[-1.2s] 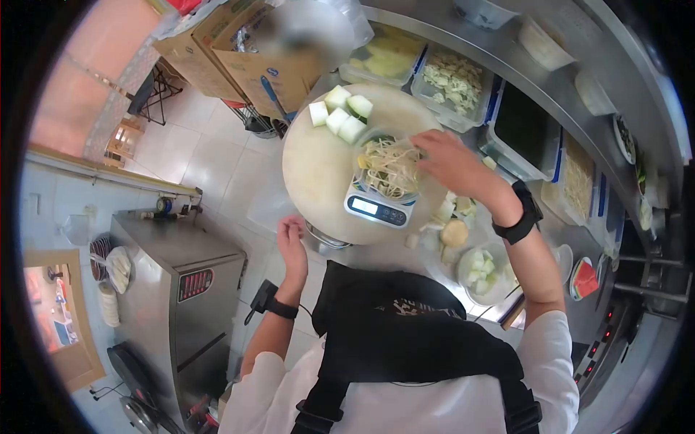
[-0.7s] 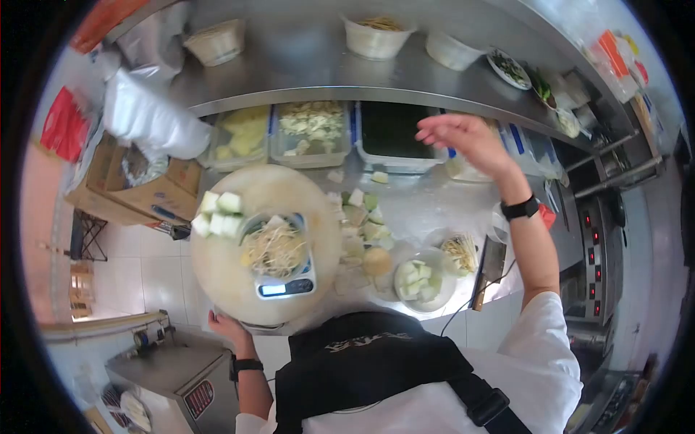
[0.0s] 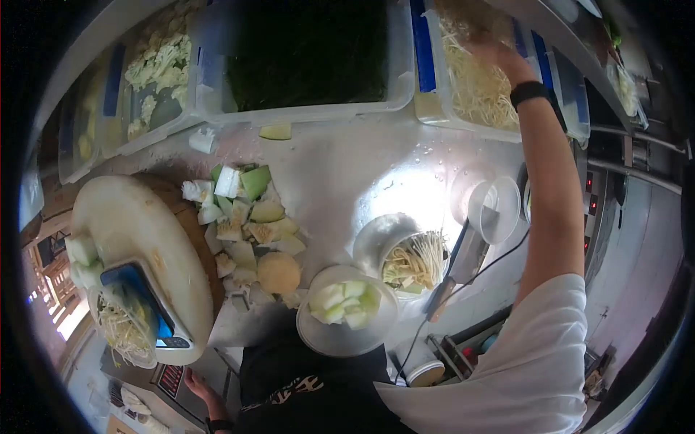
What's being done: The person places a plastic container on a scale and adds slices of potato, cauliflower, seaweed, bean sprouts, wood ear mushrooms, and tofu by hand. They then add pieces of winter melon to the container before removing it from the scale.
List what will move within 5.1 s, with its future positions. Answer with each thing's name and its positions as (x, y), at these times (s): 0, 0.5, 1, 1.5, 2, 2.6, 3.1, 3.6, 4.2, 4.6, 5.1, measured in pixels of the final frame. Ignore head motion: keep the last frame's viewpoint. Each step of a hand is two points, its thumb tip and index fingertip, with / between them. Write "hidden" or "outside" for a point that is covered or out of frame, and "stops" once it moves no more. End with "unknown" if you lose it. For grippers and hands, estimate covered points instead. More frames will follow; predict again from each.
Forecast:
white tofu piece: hidden hidden hidden hidden hidden hidden (81, 386) (96, 380) (105, 357) hidden hidden
white tofu cubes: hidden hidden hidden hidden hidden hidden hidden (83, 347) (94, 338) (101, 332) (101, 332)
left hand: (191, 372)/(187, 367) (170, 331)/(166, 331) (151, 325)/(147, 339) (143, 318)/(139, 332) (142, 317)/(138, 331) (162, 321)/(152, 328) (153, 333)/(144, 339) stops
right hand: (453, 40)/(466, 23) (513, 48)/(516, 34) unknown

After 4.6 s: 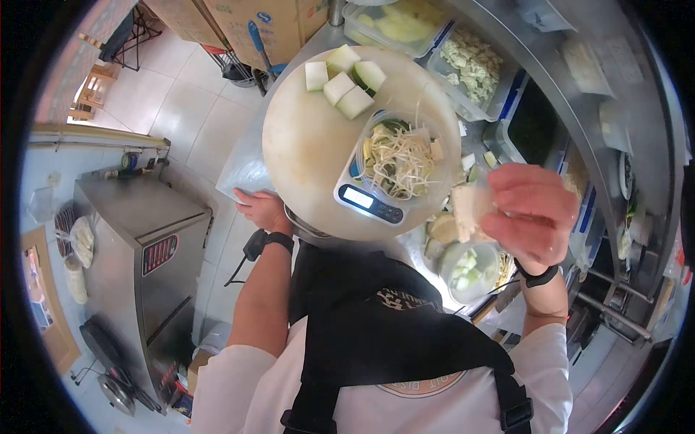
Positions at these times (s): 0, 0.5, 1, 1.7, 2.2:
white tofu piece: (470, 209) (494, 283) (502, 273) (513, 259) hidden
right hand: (476, 220)/(488, 212) (501, 292)/(519, 291) (551, 394)/(546, 394) (530, 268)/(540, 256) (544, 385)/(532, 381)

